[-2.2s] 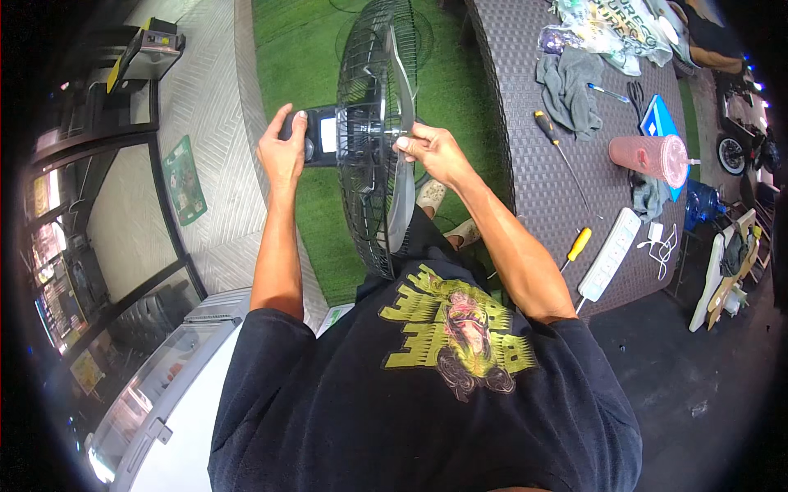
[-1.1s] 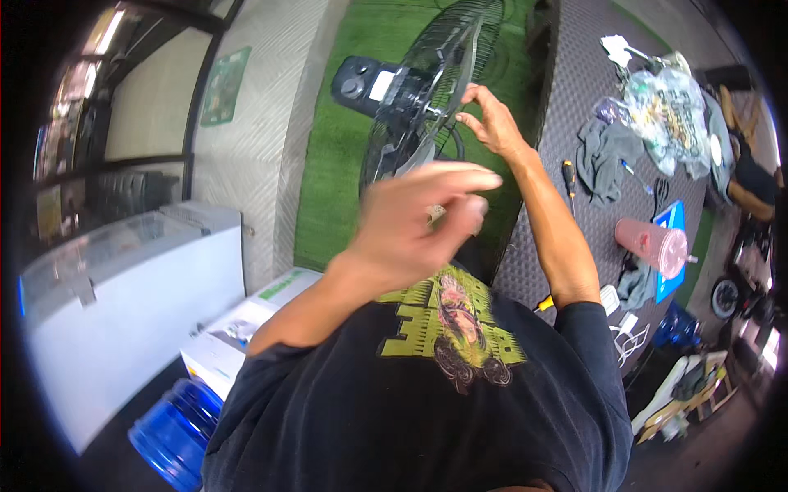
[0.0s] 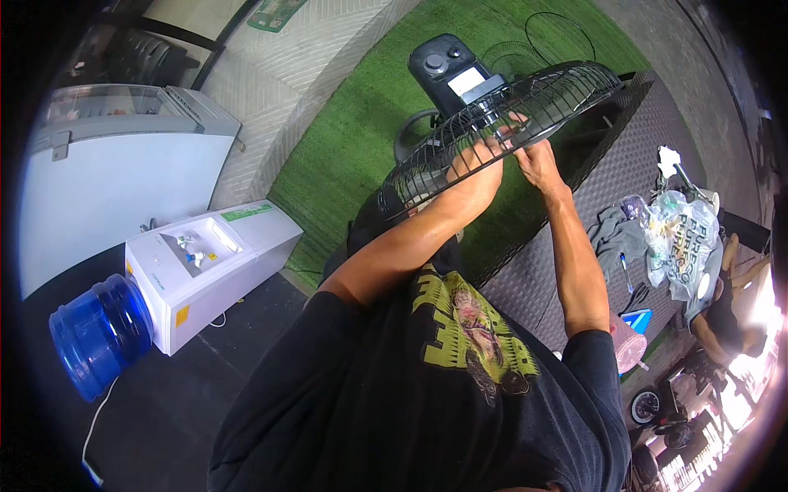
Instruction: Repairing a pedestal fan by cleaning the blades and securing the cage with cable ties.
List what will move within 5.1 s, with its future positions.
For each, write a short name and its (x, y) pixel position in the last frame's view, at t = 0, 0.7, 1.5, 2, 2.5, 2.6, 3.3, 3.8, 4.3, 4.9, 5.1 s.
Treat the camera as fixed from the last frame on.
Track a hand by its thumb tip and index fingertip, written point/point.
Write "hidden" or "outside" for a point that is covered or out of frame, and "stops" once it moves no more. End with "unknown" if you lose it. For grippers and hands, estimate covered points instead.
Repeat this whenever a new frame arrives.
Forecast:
long screwdriver with black and orange handle: (567, 260) (567, 260) (567, 260) (567, 260) (567, 260) (567, 260) (567, 260) (571, 261) (544, 305) (484, 381) (481, 389)
left hand: (484, 158)/(483, 145) (510, 248)/(517, 219) (412, 383)/(390, 381) (433, 299)/(427, 291) (511, 311)/(518, 312) (508, 315)/(517, 316) (517, 300)/(521, 296) (524, 266)/(527, 271) (544, 332)/(544, 330) (509, 260)/(517, 251) (500, 246)/(512, 239)
right hand: (507, 143)/(504, 131) (508, 145)/(504, 133) (508, 250)/(518, 240) (431, 328)/(440, 319) (458, 351)/(466, 349) (477, 355)/(486, 357) (522, 323)/(538, 329) (550, 304)/(553, 304) (542, 379)/(573, 387) (471, 373)/(496, 365) (475, 379)/(493, 375)

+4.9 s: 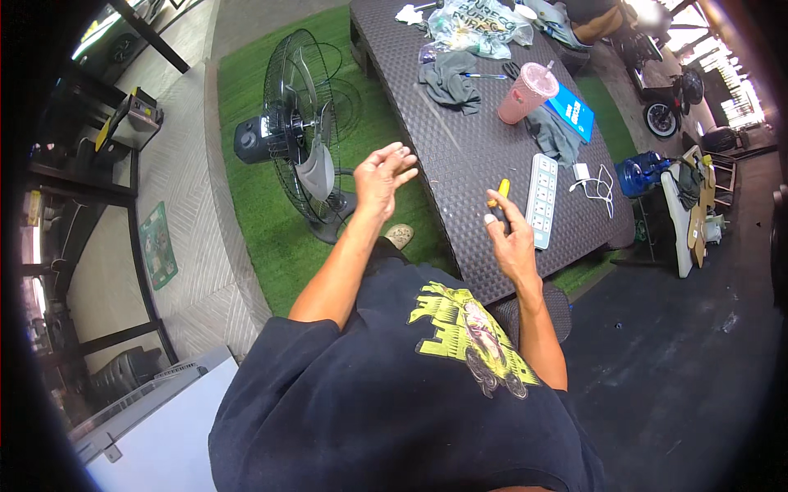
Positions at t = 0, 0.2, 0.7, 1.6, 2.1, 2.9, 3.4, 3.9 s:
long screwdriver with black and orange handle: (485, 197) (488, 200) (453, 146) (346, 118) (342, 116) (348, 113) stops
left hand: (398, 150)/(400, 145) (381, 151)/(385, 143) (369, 163)/(372, 156) (373, 203)/(367, 191) (374, 214)/(370, 201) (384, 210)/(379, 194) stops
right hand: (490, 221)/(492, 195) (495, 216)/(497, 197) (445, 160)/(455, 158) (328, 138)/(339, 130) stops

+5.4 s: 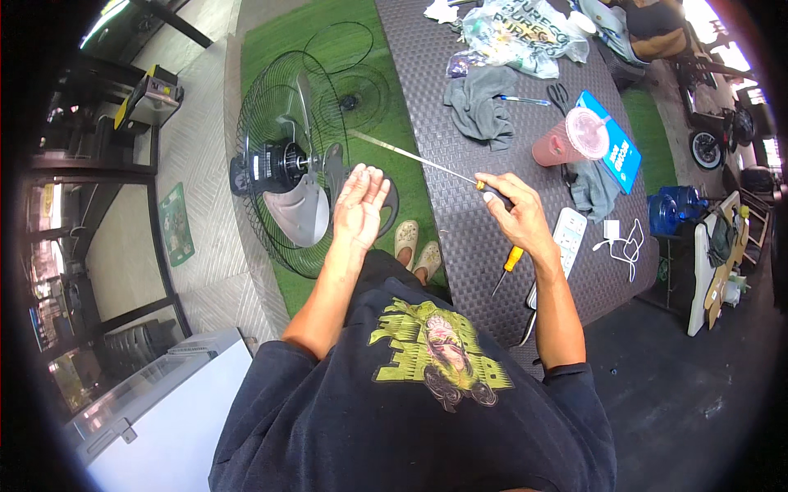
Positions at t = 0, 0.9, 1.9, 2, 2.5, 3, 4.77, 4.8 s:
black pedestal fan: (283, 165) (283, 165) (283, 165) (283, 165) (283, 165) (283, 165) (317, 159) (321, 156)
long screwdriver with black and orange handle: (478, 183) (386, 159) (216, 254) (219, 218) (276, 236) (274, 239) (225, 173) (229, 163)
left hand: (360, 176)/(360, 166) (358, 172)/(372, 167) (227, 212)/(217, 195) (260, 215)/(235, 192) (320, 247)/(270, 228) (311, 235)/(267, 228) (242, 169)/(237, 172) (246, 162)/(238, 164)
right hand: (492, 202)/(484, 181) (373, 176)/(379, 166) (321, 158)/(308, 156) (324, 158)/(312, 155) (328, 154)/(314, 147) (332, 158)/(320, 149) (334, 157)/(335, 149) (330, 155)/(330, 147)

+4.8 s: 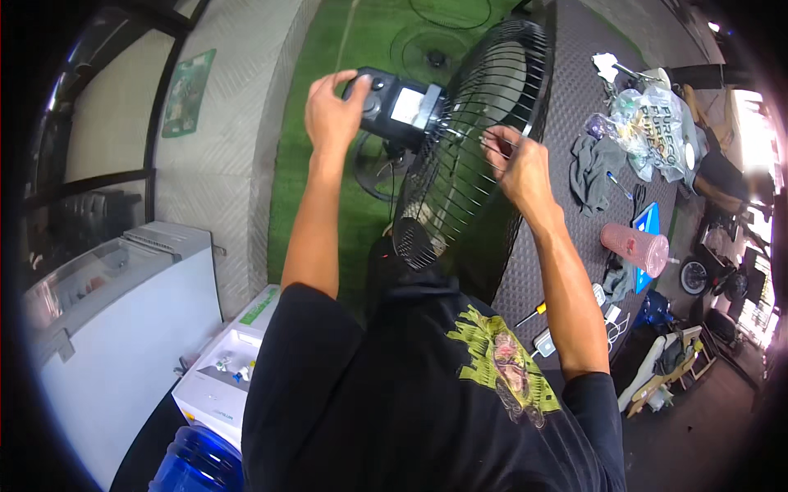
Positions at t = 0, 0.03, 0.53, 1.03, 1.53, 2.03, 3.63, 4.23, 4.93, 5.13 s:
long screwdriver with black and orange handle: (337, 74) (350, 64) (351, 65) (352, 66) (353, 65) (355, 63) (342, 69) stops
left hand: (366, 84)/(351, 80) (375, 78)/(359, 73) (379, 82)/(360, 77) (381, 81)/(361, 76) (381, 81)/(364, 75) (382, 81)/(364, 75) (377, 81)/(359, 77) stops
right hand: (491, 148)/(492, 139) (489, 144)/(490, 135) (470, 151)/(472, 142) (463, 149)/(462, 146) (479, 155)/(472, 146) (472, 155)/(474, 148) (466, 155)/(458, 144) (466, 155)/(456, 141) (462, 147)/(458, 145) (462, 147)/(458, 146)

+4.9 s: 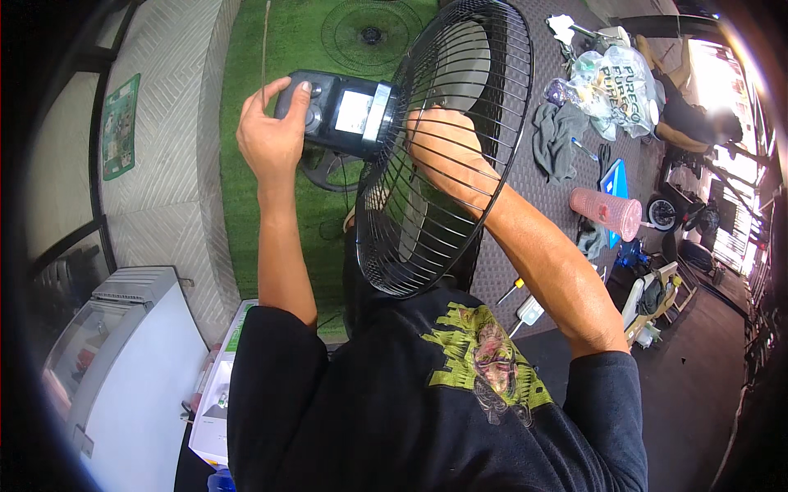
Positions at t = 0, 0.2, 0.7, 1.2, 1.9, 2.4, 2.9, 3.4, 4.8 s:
long screwdriver with black and orange handle: (264, 81) (261, 83) (262, 82) (264, 81) (262, 81) (218, 143) (613, 264) (544, 177) (518, 140)
left hand: (306, 86)/(286, 84) (304, 89)/(284, 86) (305, 88)/(285, 85) (306, 87)/(285, 84) (308, 85)/(287, 84) (188, 88)/(196, 62) (621, 222)/(627, 213) (457, 146)/(465, 137) (456, 136)/(468, 126)
right hand: (416, 146)/(412, 145) (417, 148)/(413, 148) (412, 143)/(409, 144) (411, 148)/(404, 142) (415, 142)/(412, 139) (479, 149)/(480, 137) (599, 283)/(606, 257) (581, 216)/(582, 194) (559, 165)/(578, 122)

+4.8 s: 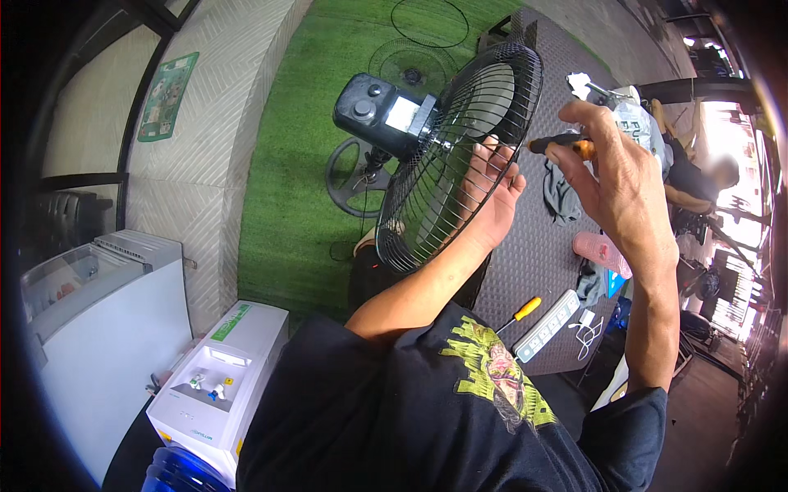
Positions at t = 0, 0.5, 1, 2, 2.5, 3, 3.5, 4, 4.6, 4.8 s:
long screwdriver with black and orange handle: (532, 146) (531, 141) (528, 144) (530, 129) (522, 135) (517, 136) hidden hidden hidden hidden
left hand: (482, 148)/(493, 143) (490, 141)/(496, 140) (483, 139)/(492, 138) (457, 161)/(447, 160) (428, 143)/(444, 141) (429, 151)/(462, 144) (446, 173)/(475, 169) (439, 183)/(466, 180) (436, 174)/(462, 170) (437, 173)/(462, 168)
right hand: (562, 152)/(574, 119) (559, 148)/(589, 123) (569, 149)/(597, 148) (557, 143)/(546, 111) (548, 142)/(546, 120) (539, 163)/(547, 146) (549, 175)/(571, 174) (561, 193)/(558, 184) (547, 182)/(548, 177) (548, 180)/(549, 175)

